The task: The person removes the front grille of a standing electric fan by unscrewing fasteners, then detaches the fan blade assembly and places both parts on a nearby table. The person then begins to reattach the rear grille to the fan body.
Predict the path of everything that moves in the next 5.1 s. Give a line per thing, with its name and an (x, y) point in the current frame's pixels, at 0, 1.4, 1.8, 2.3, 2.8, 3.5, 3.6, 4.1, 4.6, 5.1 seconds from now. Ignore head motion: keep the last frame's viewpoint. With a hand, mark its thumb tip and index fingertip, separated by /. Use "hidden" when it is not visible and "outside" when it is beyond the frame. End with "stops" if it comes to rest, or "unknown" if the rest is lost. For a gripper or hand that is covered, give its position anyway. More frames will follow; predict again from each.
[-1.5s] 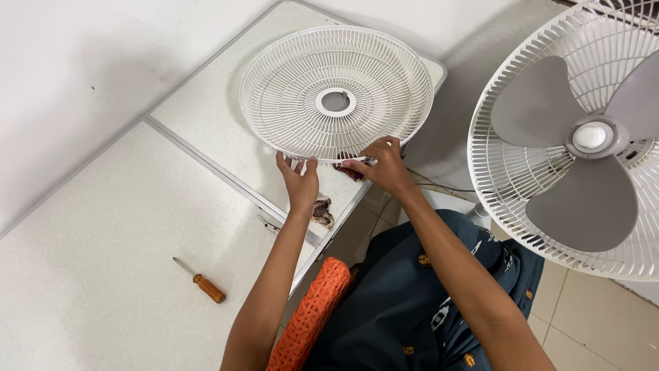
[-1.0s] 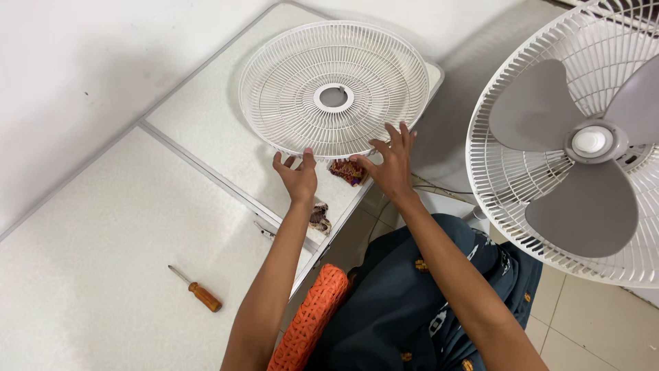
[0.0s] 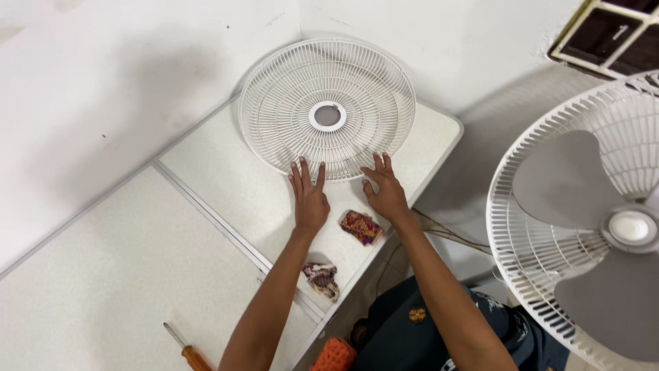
white round front fan grille: (327, 111) (317, 93) (323, 91) (319, 89) (320, 99) (363, 119) stops
grey three-blade fan propeller: (630, 227) (630, 227) (630, 227) (630, 227) (630, 227) (630, 227) (630, 227) outside outside (654, 227)
left hand: (316, 193)/(322, 163) (329, 186)/(320, 157) (333, 186)/(320, 154) (326, 184)/(326, 165) (345, 183)/(342, 167) (530, 254)/(545, 234) (546, 253)/(559, 223) (603, 238)/(608, 179) (623, 271)/(577, 226) (578, 239)/(573, 205)
right hand: (365, 183)/(362, 169) (346, 180)/(345, 154) (343, 180)/(345, 153) (347, 176)/(352, 151) (381, 194)/(378, 186) (606, 288)/(618, 275) (615, 303)/(649, 284) (642, 290)/outside outside outside

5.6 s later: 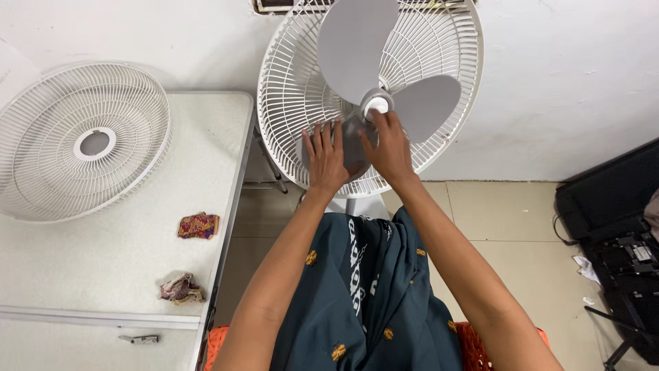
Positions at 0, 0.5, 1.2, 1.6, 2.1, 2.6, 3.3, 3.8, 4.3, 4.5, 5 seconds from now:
grey three-blade fan propeller: (376, 105) (365, 110) (359, 113) (363, 110) (364, 108) (367, 110) (369, 112) (372, 112) (370, 108) (375, 107) (377, 105)
white blade cap nut: (378, 107) (366, 114) (359, 118) (362, 113) (362, 111) (366, 114) (370, 116) (372, 115) (369, 112) (376, 111) (377, 107)
left hand: (364, 165)/(335, 120) (353, 165)/(329, 119) (345, 157)/(337, 105) (351, 157)/(340, 107) (349, 149)/(340, 104) (352, 149)/(346, 105) (362, 141)/(348, 109) (368, 138)/(349, 110) (366, 135)/(349, 110) (366, 135)/(355, 107) (368, 137)/(357, 102)
right hand: (364, 132)/(373, 111) (358, 121)/(373, 110) (351, 118)/(370, 116) (355, 121)/(370, 115) (354, 117)/(371, 116) (356, 117)/(378, 115) (362, 115)/(383, 124) (363, 113)/(382, 123) (361, 115)/(385, 112) (367, 115)/(390, 110) (375, 103)/(391, 112)

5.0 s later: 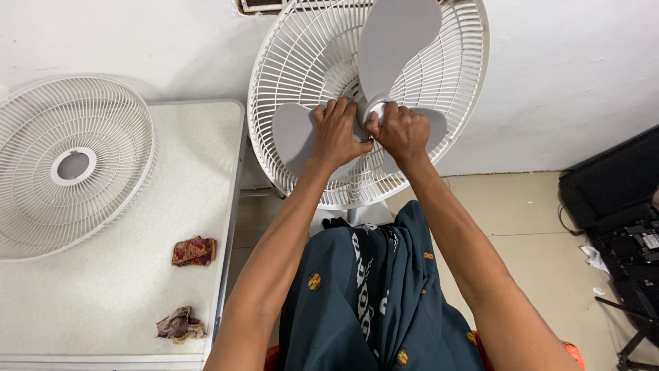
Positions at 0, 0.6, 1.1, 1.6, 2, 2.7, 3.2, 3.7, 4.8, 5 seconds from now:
left hand: (369, 146)/(355, 109) (364, 148)/(350, 120) (364, 149)/(349, 120) (357, 151)/(346, 128) (349, 150)/(338, 122) (363, 125)/(368, 94) (355, 129)/(364, 95) (359, 135)/(356, 97) stops
right hand: (374, 110)/(391, 118) (379, 104)/(386, 118) (368, 128)/(385, 112) (363, 118)/(380, 122) (362, 130)/(371, 111) (366, 122)/(380, 117) (365, 130)/(374, 113) (367, 132)/(369, 112) (372, 132)/(373, 117) (374, 134)/(379, 115)

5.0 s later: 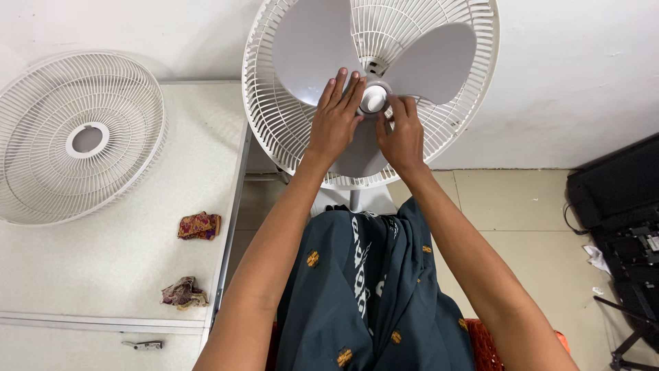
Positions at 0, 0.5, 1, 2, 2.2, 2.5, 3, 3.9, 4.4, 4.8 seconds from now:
left hand: (362, 116)/(362, 76) (359, 116)/(360, 78) (351, 113)/(356, 78) (349, 112)/(355, 78) (348, 112)/(355, 79) (348, 117)/(355, 80) (346, 117)/(358, 79) (348, 121)/(354, 81) stops
right hand: (380, 116)/(386, 97) (371, 112)/(377, 93) (369, 103)/(380, 94) (366, 100)/(381, 99) (366, 103)/(383, 102) (366, 102)/(381, 99) (369, 110)/(377, 93) (364, 105)/(377, 91) (369, 99)/(379, 94) (365, 104)/(379, 95)

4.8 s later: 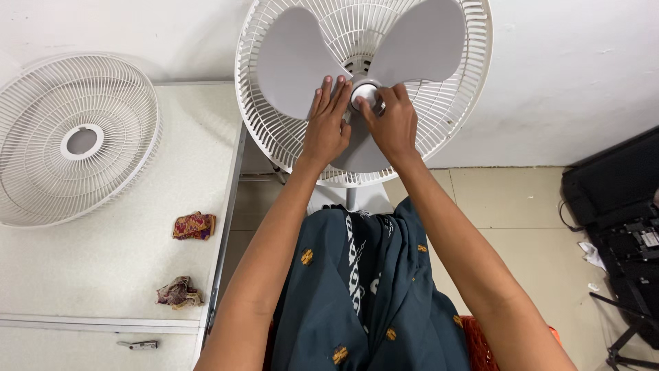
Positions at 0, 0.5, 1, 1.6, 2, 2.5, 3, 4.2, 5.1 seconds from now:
grey three-blade fan propeller: (364, 94) (364, 93) (364, 94) (364, 94) (363, 94) (363, 94) (364, 94) (313, 207) (313, 207)
white blade cap nut: (366, 97) (364, 96) (364, 97) (364, 97) (363, 97) (363, 98) (363, 97) (185, 209) outside
left hand: (341, 123)/(347, 82) (341, 123)/(347, 81) (342, 125)/(345, 83) (341, 124)/(346, 83) (341, 125)/(345, 84) (341, 126)/(345, 85) (342, 127)/(347, 84) (222, 204)/(197, 178) (124, 359)/(84, 360)
right hand: (360, 103)/(373, 95) (359, 111)/(370, 93) (356, 103)/(368, 92) (359, 110)/(365, 92) (359, 110)/(368, 93) (359, 110)/(372, 93) (359, 114)/(362, 92) (202, 203)/(197, 181) outside/(83, 363)

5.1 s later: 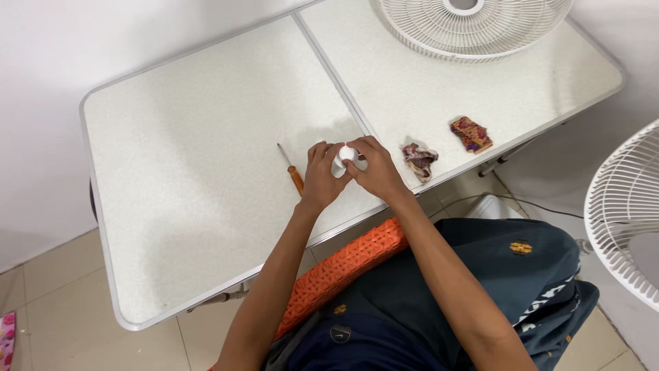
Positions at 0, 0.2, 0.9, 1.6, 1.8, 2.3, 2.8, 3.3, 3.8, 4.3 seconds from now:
grey three-blade fan propeller: (647, 256) (647, 256) (647, 256) (647, 256) (647, 256) (647, 256) (647, 256) outside outside outside
white blade cap nut: (346, 156) (335, 159) (327, 160) (330, 159) (333, 161) (333, 161) (333, 161) hidden hidden hidden
left hand: (352, 170)/(343, 145) (343, 172)/(333, 149) (334, 175)/(324, 154) (333, 176)/(327, 151) (337, 174)/(332, 150) (410, 155)/(416, 133) (596, 211)/(622, 191) outside outside outside
right hand: (345, 162)/(347, 146) (337, 166)/(338, 150) (335, 167)/(334, 154) (339, 166)/(337, 151) (344, 166)/(340, 150) (422, 147)/(419, 136) (618, 206)/(625, 195) outside outside outside

